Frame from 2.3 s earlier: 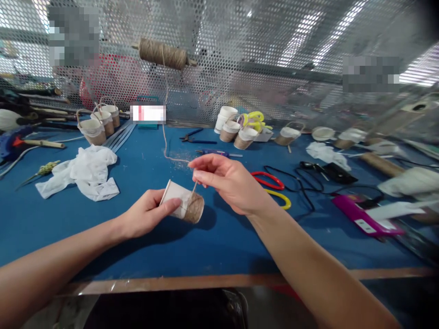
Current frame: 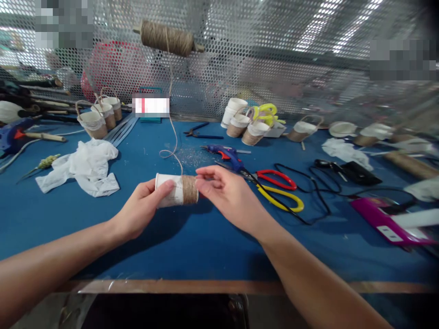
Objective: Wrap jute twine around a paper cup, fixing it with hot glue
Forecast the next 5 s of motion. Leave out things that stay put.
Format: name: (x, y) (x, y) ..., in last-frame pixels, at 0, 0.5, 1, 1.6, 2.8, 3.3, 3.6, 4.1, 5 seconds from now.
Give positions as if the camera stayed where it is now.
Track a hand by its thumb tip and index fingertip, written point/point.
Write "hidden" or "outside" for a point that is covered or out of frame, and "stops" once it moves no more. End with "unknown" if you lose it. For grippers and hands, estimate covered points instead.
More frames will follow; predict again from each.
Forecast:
blue hot glue gun: (228, 154) (228, 154) (228, 154) (228, 154) (226, 154) (247, 151) (233, 185) (229, 194) (228, 196)
left hand: (177, 181)/(184, 184) (182, 187)/(187, 187) (179, 201)/(188, 195) (178, 188)/(182, 183) (178, 185)/(180, 200) (176, 181)/(176, 196) (173, 176)/(175, 190) unknown
right hand: (195, 179)/(194, 174) (188, 195)/(188, 180) (199, 176)/(191, 172) (189, 197)/(188, 176) (228, 149)/(230, 147) (230, 159)/(230, 162) (218, 200)/(226, 209) (214, 207)/(237, 227) (215, 209)/(239, 230)

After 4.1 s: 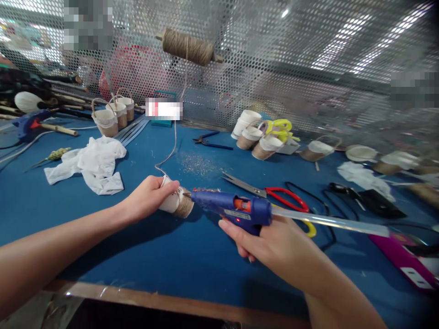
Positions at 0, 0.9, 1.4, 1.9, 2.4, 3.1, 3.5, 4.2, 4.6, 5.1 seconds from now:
blue hot glue gun: (237, 209) (235, 211) (234, 210) (235, 213) (234, 216) (234, 214) (232, 217) (235, 210) (233, 215) (237, 209)
right hand: (220, 221)/(242, 247) (220, 224)/(244, 251) (219, 224)/(243, 251) (219, 225)/(240, 249) (219, 232)/(230, 247) (219, 227)/(242, 253) (218, 231)/(240, 256) (220, 222)/(246, 252) (220, 228)/(249, 261) (222, 222)/(246, 252)

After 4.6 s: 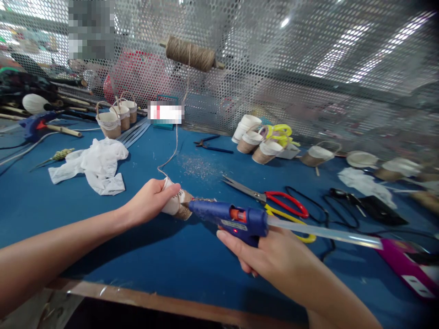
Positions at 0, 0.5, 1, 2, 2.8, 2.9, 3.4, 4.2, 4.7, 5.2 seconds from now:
blue hot glue gun: (233, 218) (236, 211) (238, 216) (240, 209) (240, 211) (240, 215) (237, 216) (250, 212) (256, 214) (257, 213)
left hand: (183, 186)/(184, 201) (182, 188)/(181, 205) (182, 190)/(185, 205) (180, 193)/(180, 209) (181, 192)/(183, 205) (181, 191)/(182, 204) (182, 188)/(184, 204) (180, 196)/(186, 205) (180, 201)/(182, 216) (180, 203)/(188, 215)
right hand: (219, 230)/(247, 263) (221, 224)/(245, 254) (221, 230)/(251, 261) (223, 225)/(242, 248) (223, 229)/(254, 261) (223, 229)/(254, 262) (221, 230)/(238, 251) (230, 228)/(254, 256) (234, 229)/(256, 255) (234, 228)/(260, 257)

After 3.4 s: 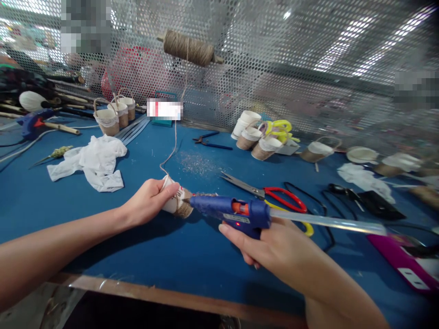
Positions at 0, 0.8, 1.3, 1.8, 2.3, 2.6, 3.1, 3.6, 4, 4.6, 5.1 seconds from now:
blue hot glue gun: (235, 211) (249, 207) (257, 209) (258, 208) (258, 206) (257, 211) (249, 214) (244, 216) (238, 219) (258, 207) (256, 205)
left hand: (181, 184)/(183, 200) (179, 192)/(185, 202) (178, 197)/(181, 212) (179, 198)/(186, 211) (180, 199)/(177, 216) (178, 194)/(193, 200) (179, 190)/(193, 197) (180, 186)/(191, 196) (179, 183)/(185, 198) (179, 195)/(185, 207) (179, 201)/(175, 219)
right hand: (219, 225)/(236, 246) (228, 223)/(252, 250) (232, 224)/(254, 249) (232, 223)/(257, 251) (232, 221)/(254, 251) (232, 225)/(261, 257) (227, 229)/(255, 259) (223, 229)/(251, 258) (221, 233)/(253, 264) (231, 220)/(257, 251) (230, 221)/(253, 244)

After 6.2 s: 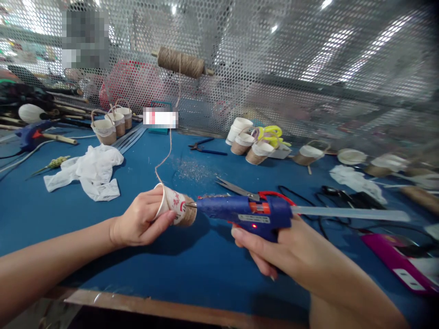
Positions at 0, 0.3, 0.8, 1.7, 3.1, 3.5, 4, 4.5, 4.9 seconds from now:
paper cup partly wrapped in twine: (176, 207) (175, 203) (171, 195) (179, 213) (184, 225) (184, 224) (182, 219) (179, 200) (173, 203)
blue hot glue gun: (250, 212) (249, 210) (251, 166) (234, 173) stops
jute twine strand: (170, 151) (170, 151) (170, 151) (170, 153) (181, 154) (180, 157) (175, 158) (171, 153) (171, 153)
left hand: (171, 212)/(172, 227) (172, 207)/(177, 219) (171, 186)/(174, 200) (182, 228)/(181, 226) (181, 234)/(179, 238) (177, 236)/(175, 243) (179, 227)/(181, 228) (175, 216)/(183, 210) (178, 206)/(183, 201)
right hand: (229, 230)/(244, 249) (229, 226)/(242, 244) (240, 172)/(239, 175) (162, 177)/(161, 191) (190, 184)/(192, 191) (185, 191)/(187, 197) (184, 187)/(186, 197) (193, 200)/(187, 192) (185, 216)/(185, 190)

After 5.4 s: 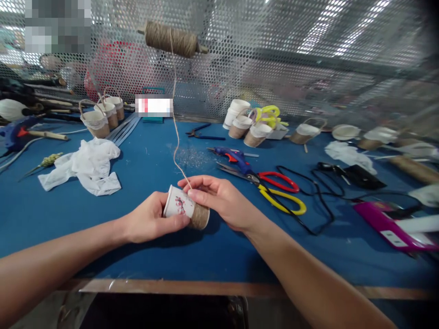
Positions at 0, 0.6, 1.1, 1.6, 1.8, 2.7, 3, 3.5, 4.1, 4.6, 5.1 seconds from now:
paper cup partly wrapped in twine: (187, 208) (185, 207) (185, 209) (182, 205) (180, 203) (176, 194) (177, 197) (176, 196) (176, 196) stops
blue hot glue gun: (234, 156) (234, 156) (234, 156) (234, 156) (232, 158) (242, 178) (236, 184) (236, 188) (236, 194) (238, 189) (238, 186)
left hand: (189, 223)/(183, 222) (190, 216)/(184, 214) (190, 217)/(183, 218) (188, 216)/(184, 216) (185, 214)/(181, 215) (180, 204)/(178, 206) (181, 206)/(178, 209) (181, 206)/(185, 204) (182, 204)/(188, 201) (181, 206)/(184, 204) (178, 212)/(175, 217)
right hand: (188, 192)/(185, 191) (189, 187)/(193, 190) (187, 187)/(186, 190) (240, 147)/(241, 152) (234, 156)/(236, 154) (228, 196)/(239, 207) (225, 204)/(239, 213) (224, 208)/(255, 227) (226, 211)/(231, 217) (226, 209)/(247, 224) (228, 207)/(250, 220)

